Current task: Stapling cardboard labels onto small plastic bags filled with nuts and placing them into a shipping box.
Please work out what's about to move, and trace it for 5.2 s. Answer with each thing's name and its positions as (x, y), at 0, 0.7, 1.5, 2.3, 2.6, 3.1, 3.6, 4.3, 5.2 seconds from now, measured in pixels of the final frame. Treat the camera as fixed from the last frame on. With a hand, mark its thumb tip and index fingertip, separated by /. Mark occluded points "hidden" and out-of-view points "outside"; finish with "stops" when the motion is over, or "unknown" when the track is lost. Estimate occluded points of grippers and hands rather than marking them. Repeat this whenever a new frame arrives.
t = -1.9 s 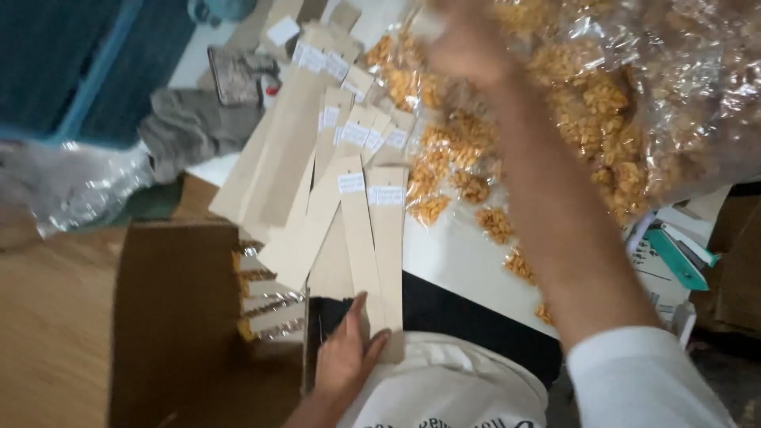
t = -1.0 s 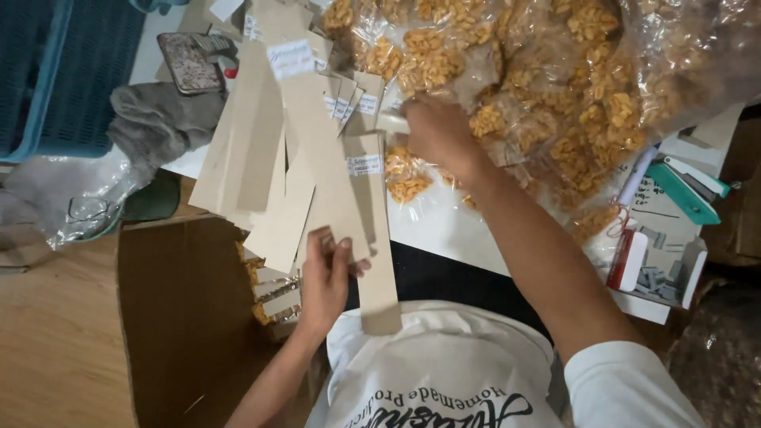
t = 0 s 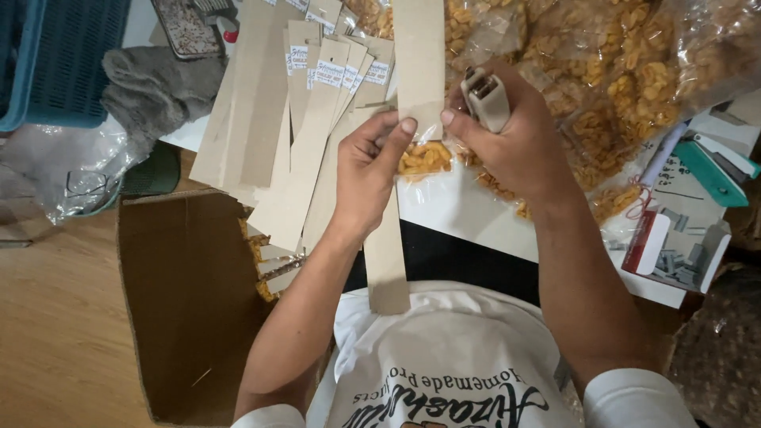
beige stapler: (487, 99) (491, 54) (438, 156) (421, 76) (421, 109) (475, 205) (464, 101) (569, 91) (493, 95)
labeled cardboard strip: (420, 59) (412, 38) (314, 73) (367, 69) (393, 74) (367, 68) (402, 76) (417, 68) (442, 63)
small bag of nuts: (424, 157) (422, 138) (367, 150) hidden hidden hidden hidden hidden hidden
small bag of nuts: hidden (424, 167) (410, 166) (397, 151) (404, 171) (396, 156) hidden hidden hidden
small bag of nuts: hidden hidden hidden hidden hidden (427, 226) (422, 164) (438, 166) hidden
left hand: (411, 126)/(423, 116) (406, 112)/(409, 104) (345, 132)/(352, 127) (378, 136)/(379, 167) (386, 168)/(398, 168) (378, 132)/(382, 122) (407, 139)/(416, 159) (421, 129)/(414, 120) (437, 155)/(438, 173)
right hand: (445, 114)/(457, 110) (496, 10)/(454, 29) (448, 134)/(451, 141) (417, 46)/(392, 67) (428, 77)/(419, 125) (445, 217)/(446, 208) (432, 107)/(434, 109) (526, 91)/(533, 108) (472, 86)/(457, 102)

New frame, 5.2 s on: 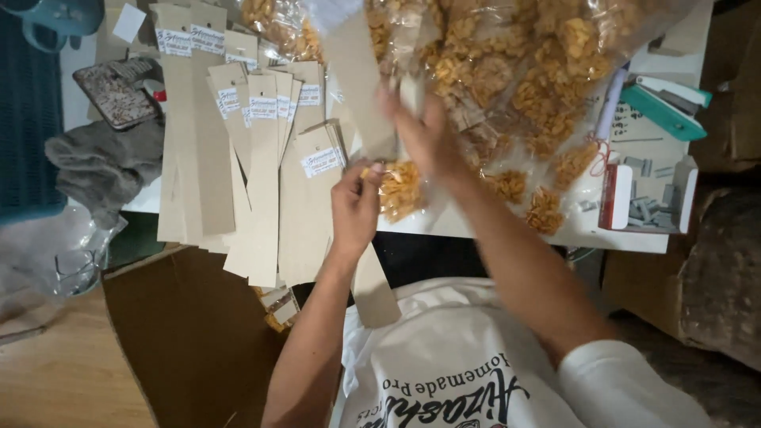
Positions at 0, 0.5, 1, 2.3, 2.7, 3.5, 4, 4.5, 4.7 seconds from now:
beige stapler: (410, 97) (434, 105) (386, 84) (383, 88) (353, 88) (359, 102) (356, 75) (431, 62) (381, 74)
labeled cardboard strip: (357, 77) (338, 85) (346, 86) (329, 88) (352, 92) (314, 105) (335, 107) (334, 98) (340, 100)
small bag of nuts: (400, 184) (378, 169) hidden hidden hidden hidden hidden hidden hidden
small bag of nuts: hidden (417, 161) (380, 164) hidden hidden hidden hidden hidden hidden
small bag of nuts: hidden hidden hidden hidden hidden (343, 165) (374, 180) (367, 154) hidden
small bag of nuts: hidden hidden hidden hidden hidden hidden hidden (426, 116) (361, 147)
left hand: (376, 167)/(386, 181) (350, 144)/(349, 130) (356, 146)/(373, 162) (342, 140)/(363, 136) (366, 160)/(375, 147) (293, 149)/(347, 159) (355, 160)/(366, 151) (326, 128)/(324, 116) (313, 123)/(359, 135)
right hand: (386, 95)/(379, 111) (389, 130)/(409, 138) (371, 58)/(350, 74) (365, 102)/(370, 91) (364, 54)/(358, 92) (338, 125)/(356, 123) (336, 44)/(349, 102) (423, 95)/(411, 70) (360, 98)/(364, 84)

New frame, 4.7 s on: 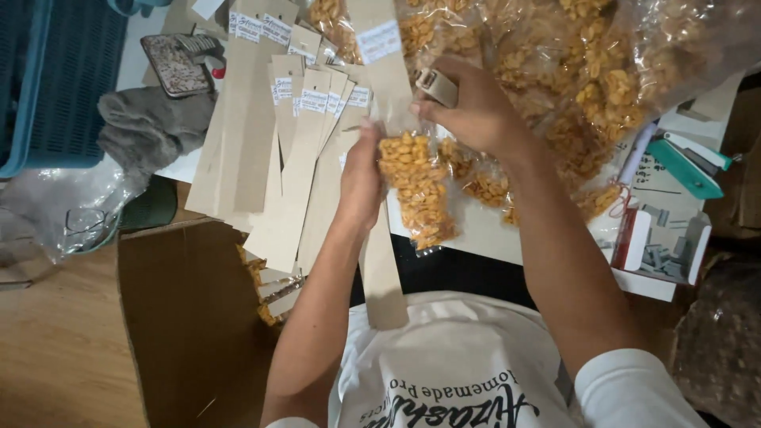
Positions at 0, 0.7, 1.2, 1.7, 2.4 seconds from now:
beige stapler: (436, 87) (440, 66) (451, 83) (439, 63) (497, 66)
labeled cardboard strip: (395, 105) (403, 111) (397, 117) (406, 124) (391, 126)
small bag of nuts: (404, 151) (422, 156) (412, 158) hidden hidden
small bag of nuts: hidden hidden (419, 120) (419, 148) (400, 144)
left hand: (367, 120)/(404, 139) (396, 139)/(401, 166) (377, 123)/(390, 113) (397, 131)/(405, 160) (373, 122)/(378, 109)
right hand: (413, 105)/(418, 94) (418, 65)/(430, 70) (420, 99)/(423, 98) (424, 22)/(429, 75) (455, 84)/(475, 103)

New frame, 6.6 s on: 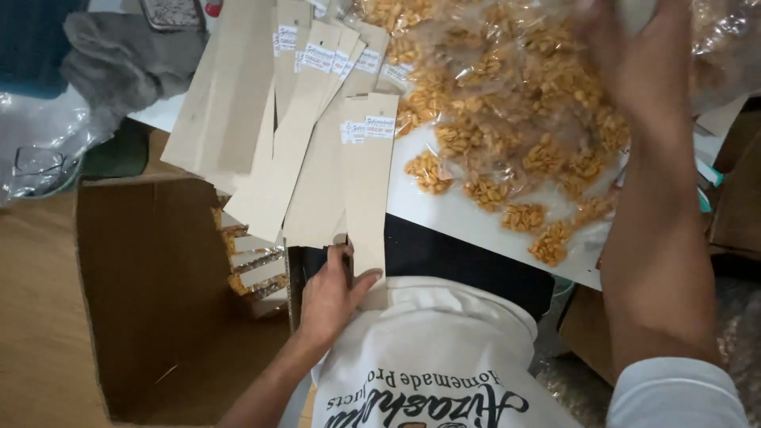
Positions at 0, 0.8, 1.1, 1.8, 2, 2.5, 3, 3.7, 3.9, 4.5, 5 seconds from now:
beige stapler: hidden (500, 129) (428, 149) (448, 77) (408, 95) (434, 164) (433, 183) (476, 80) (446, 107) (545, 61) (467, 87)
labeled cardboard strip: (360, 202) (306, 113) (382, 78) (370, 68) (369, 67) (319, 79) (306, 66) (404, 65) (426, 63) (368, 52) (413, 56)
small bag of nuts: hidden hidden (388, 191) (390, 169) (389, 164) (369, 177) (361, 171) hidden hidden hidden hidden
small bag of nuts: (428, 172) (428, 172) (428, 172) (428, 172) (427, 174) (425, 177) (435, 155) (415, 163) (420, 164) (407, 155) hidden
left hand: (378, 272)/(349, 256) (335, 191)/(337, 193) (360, 154)/(386, 158) (374, 144)/(385, 145) (371, 151)/(366, 148) (344, 152)/(354, 147) (340, 141)/(346, 153) (402, 139)/(415, 151) (410, 151)/(418, 143) (383, 121)/(371, 112) (413, 113)/(429, 123)

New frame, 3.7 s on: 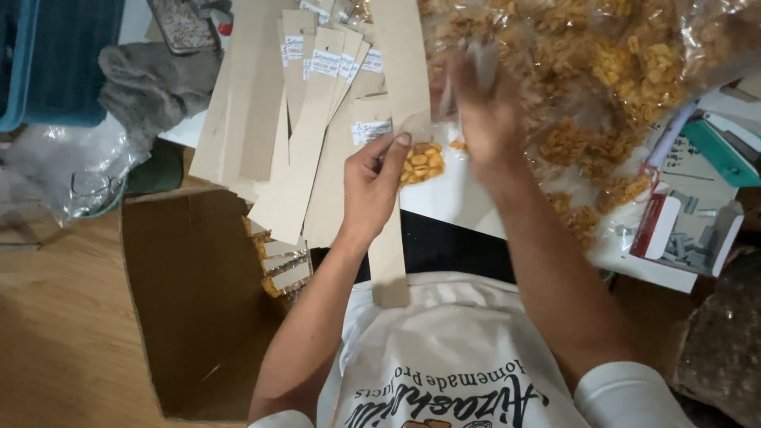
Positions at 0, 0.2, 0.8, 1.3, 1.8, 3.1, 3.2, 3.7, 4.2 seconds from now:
beige stapler: (473, 74) (446, 103) (551, 45) (469, 80) (463, 76) (468, 70) (461, 80) outside outside
labeled cardboard strip: (402, 65) (425, 61) (368, 56) (411, 55) (427, 47) (435, 58) (434, 55) (378, 53) (372, 59)
small bag of nuts: hidden hidden hidden hidden hidden (448, 141) (445, 144) (418, 141) (414, 143)
left hand: (405, 140)/(420, 150) (414, 150)/(423, 142) (386, 123)/(378, 115) (414, 112)/(434, 120) (433, 125)/(417, 151) (430, 117)/(440, 130) (434, 124)/(448, 112) (394, 118)/(402, 101) (386, 120)/(381, 112)
right hand: (456, 64)/(435, 80) (469, 45)/(424, 49) (528, 56)/(538, 36) (440, 90)/(447, 94) (482, 19)/(455, 54) (475, 15)/(462, 52) (479, 18)/(451, 17) (504, 23)/(526, 10) (541, 3)/outside

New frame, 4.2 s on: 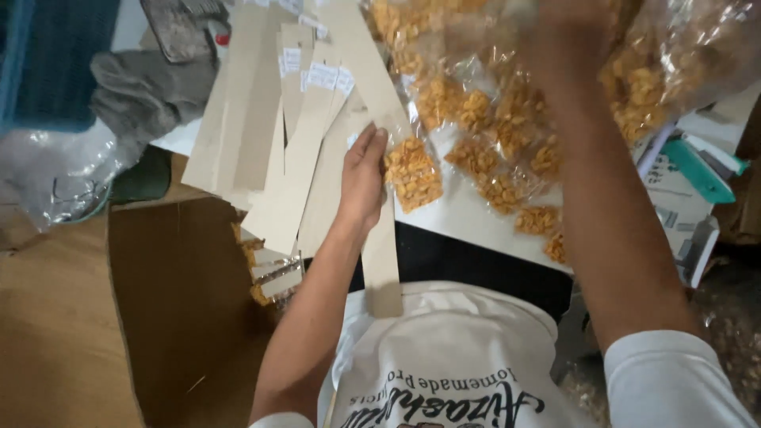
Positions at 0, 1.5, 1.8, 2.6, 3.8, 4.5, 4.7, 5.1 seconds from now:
beige stapler: (529, 18) (509, 78) (441, 71) (446, 48) (484, 27) (425, 58) (413, 54) (494, 21)
labeled cardboard strip: (369, 77) (389, 83) (400, 83) (359, 83) (365, 91) (395, 98) (388, 95) (380, 106)
small bag of nuts: hidden (494, 113) (419, 145) (397, 158) hidden hidden hidden hidden
left hand: (382, 137)/(376, 128) (388, 123)/(391, 112) (399, 119)/(408, 139) (367, 129)/(359, 119) (370, 123)/(361, 112) (391, 121)/(393, 152) (392, 134)/(397, 115) (366, 117)/(361, 106)
right hand: (530, 30)/(538, 23) (458, 87)/(463, 99) (416, 80)/(423, 78) (451, 45)/(449, 39) (462, 36)/(488, 17) (409, 14)/(403, 67) (404, 16)/(401, 76) (438, 28)/(449, 62)

